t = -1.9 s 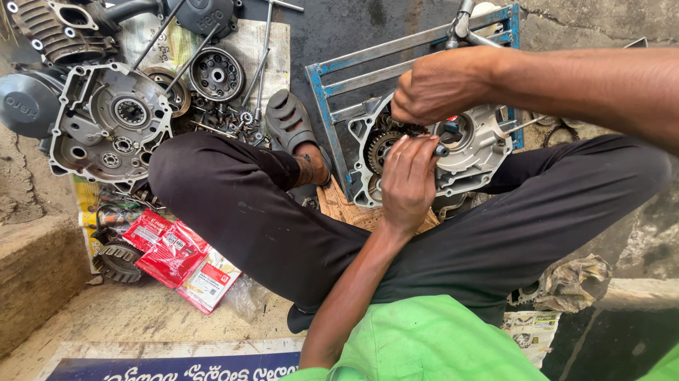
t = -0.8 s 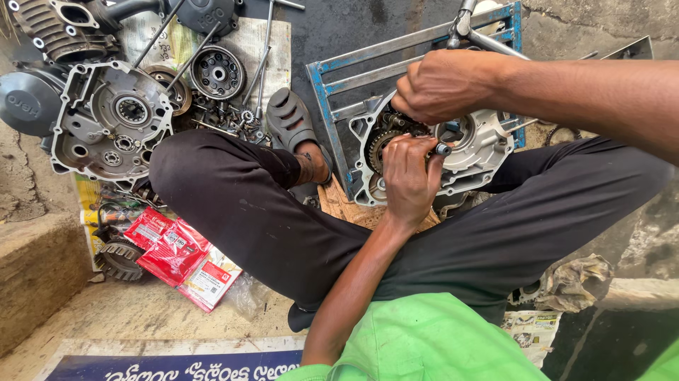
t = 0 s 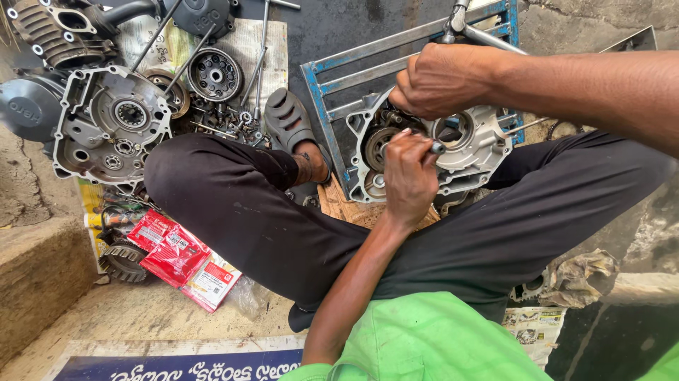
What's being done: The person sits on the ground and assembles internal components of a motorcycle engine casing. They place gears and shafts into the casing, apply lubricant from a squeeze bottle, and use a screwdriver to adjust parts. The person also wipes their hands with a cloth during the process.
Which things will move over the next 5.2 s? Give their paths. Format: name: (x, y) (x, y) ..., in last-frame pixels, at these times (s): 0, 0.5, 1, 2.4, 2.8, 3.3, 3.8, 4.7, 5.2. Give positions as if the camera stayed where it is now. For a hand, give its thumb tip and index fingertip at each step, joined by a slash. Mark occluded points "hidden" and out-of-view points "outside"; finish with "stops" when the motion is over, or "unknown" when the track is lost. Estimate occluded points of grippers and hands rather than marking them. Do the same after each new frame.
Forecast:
steel transmission shaft with gears: (431, 145) (430, 145) (429, 146) (423, 140) (445, 134) (451, 136) stops
left hand: (438, 152)/(429, 137) (433, 152)/(429, 137) (430, 153)/(427, 137) (431, 154)/(421, 129) (444, 144)/(442, 127) (454, 143)/(451, 127) (458, 147)/(454, 129) (451, 148)/(454, 124) (460, 147)/(456, 126)
right hand: (412, 98)/(430, 78) (416, 103)/(418, 79) (413, 102)/(410, 84) (414, 113)/(422, 84) (426, 112)/(427, 84) (438, 111)/(452, 81) (441, 114)/(460, 85) (436, 114)/(444, 82) (434, 116)/(442, 85)

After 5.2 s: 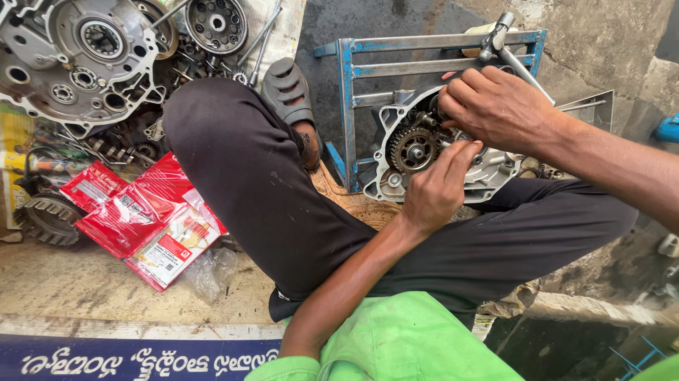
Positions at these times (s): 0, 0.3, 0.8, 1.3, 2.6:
left hand: (468, 162)/(472, 142) (480, 166)/(468, 143) (470, 169)/(461, 149) (460, 163)/(461, 145) (468, 170)/(470, 145)

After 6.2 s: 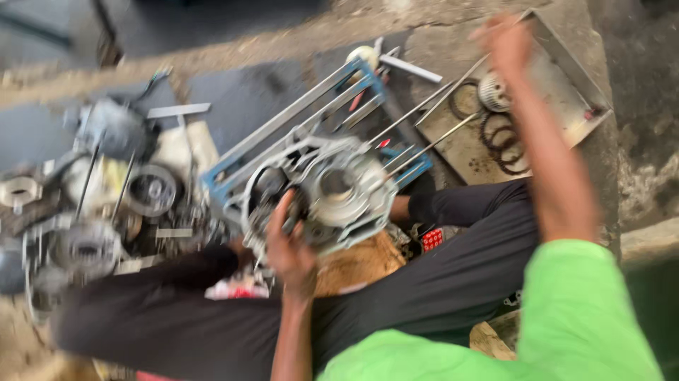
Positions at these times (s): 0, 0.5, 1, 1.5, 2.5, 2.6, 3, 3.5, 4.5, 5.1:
silver crankcase half with gears: (320, 196) (305, 206) (314, 196) (304, 203) (308, 201) (304, 202) (315, 198) (315, 199) (319, 208) (324, 199)
steel transmission shaft with gears: hidden (326, 198) (333, 201) (321, 205) (324, 202) (324, 202) (331, 198) (331, 199) (292, 220) (292, 220)
left hand: (297, 221)/(285, 199) (318, 207)/(312, 193) (330, 213)/(313, 194) (319, 216)/(302, 200) (321, 210)/(306, 195) (322, 209)/(310, 196) (331, 206)/(313, 189) (334, 206)/(316, 187) (230, 239)/(215, 227) (295, 179)/(269, 161)
right hand: (476, 21)/(477, 9) (293, 188)/(271, 159) (318, 174)/(321, 138) (310, 179)/(313, 143) (308, 173)/(322, 139) (298, 179)/(307, 141) (313, 179)/(314, 139) (306, 178)/(313, 137) (304, 185)/(284, 158) (341, 193)/(345, 180)

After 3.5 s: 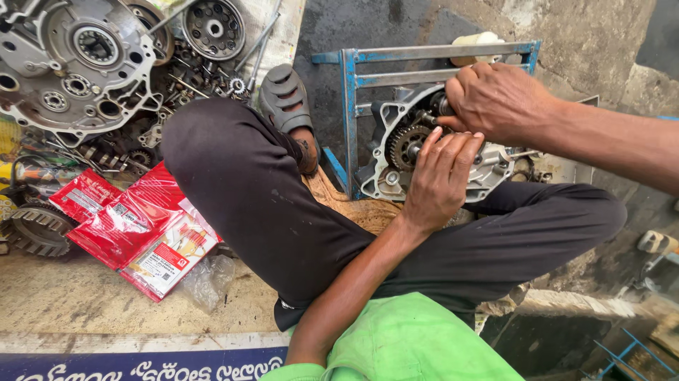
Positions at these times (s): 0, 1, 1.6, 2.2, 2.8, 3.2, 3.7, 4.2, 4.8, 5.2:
silver crankcase half with gears: (442, 145) (441, 155) (417, 149) (452, 132) (442, 153) (440, 161) (439, 151) (440, 151) (446, 147) (446, 148)
left hand: (469, 161)/(478, 136) (402, 137)/(392, 117) (426, 117)/(380, 83) (433, 120)/(443, 118) (480, 135)/(474, 132) (474, 119)/(471, 118) (427, 88)/(405, 95) (431, 68)/(394, 111) (462, 191)/(471, 160) (473, 169)/(479, 148)
right hand: (438, 123)/(471, 90) (441, 128)/(450, 93) (490, 154)/(493, 145) (447, 178)/(485, 187) (466, 184)/(465, 155) (457, 171)/(484, 156) (436, 134)/(440, 96) (437, 130)/(442, 101) (457, 132)/(465, 100) (470, 121)/(465, 90)

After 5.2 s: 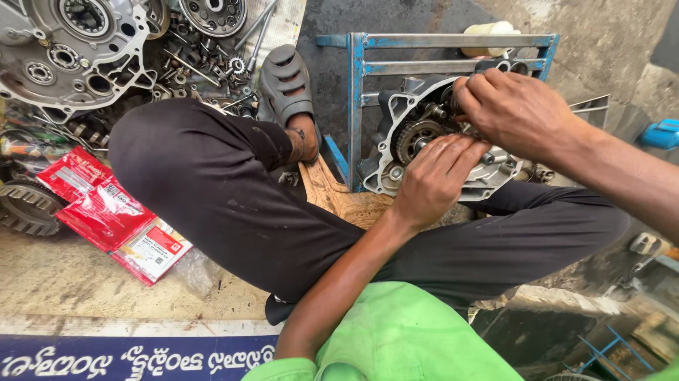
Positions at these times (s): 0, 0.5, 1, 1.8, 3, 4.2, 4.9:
steel transmission shaft with gears: (477, 153) (478, 155) (475, 156) (481, 149) (462, 153) stops
left hand: (472, 164)/(480, 142) (477, 162)/(484, 146) (485, 161)/(480, 146) (483, 167)/(491, 146) (483, 177)/(467, 170) (459, 162)/(461, 147) (456, 162)/(464, 142)
right hand: (473, 112)/(469, 80) (469, 116)/(474, 84) (470, 113)/(471, 84) (482, 111)/(455, 87) (445, 124)/(460, 94) (445, 111)/(443, 86) (448, 109)/(458, 85)

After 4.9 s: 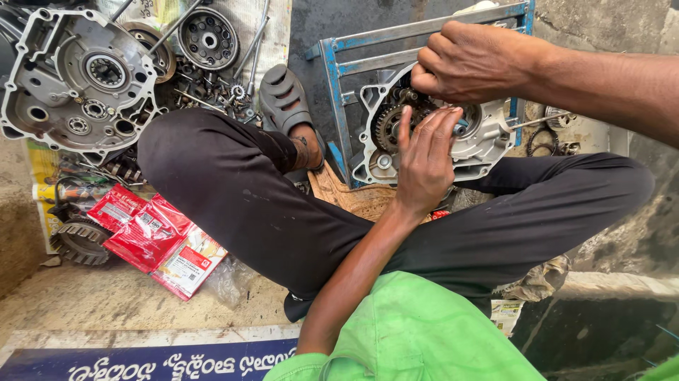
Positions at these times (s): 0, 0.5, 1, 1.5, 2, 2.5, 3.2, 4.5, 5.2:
left hand: (452, 138)/(453, 115) (467, 141)/(458, 117) (454, 140)/(454, 118) (467, 142)/(445, 127) (463, 137)/(445, 115) (456, 136)/(457, 115) (449, 134)/(450, 120) (447, 134)/(456, 111) (444, 143)/(444, 118)
right hand: (436, 88)/(440, 63) (441, 86)/(436, 62) (412, 100)/(419, 65) (440, 92)/(438, 71) (435, 93)/(435, 65) (431, 88)/(442, 60) (434, 93)/(443, 63) (437, 97)/(466, 69) (436, 96)/(450, 58)

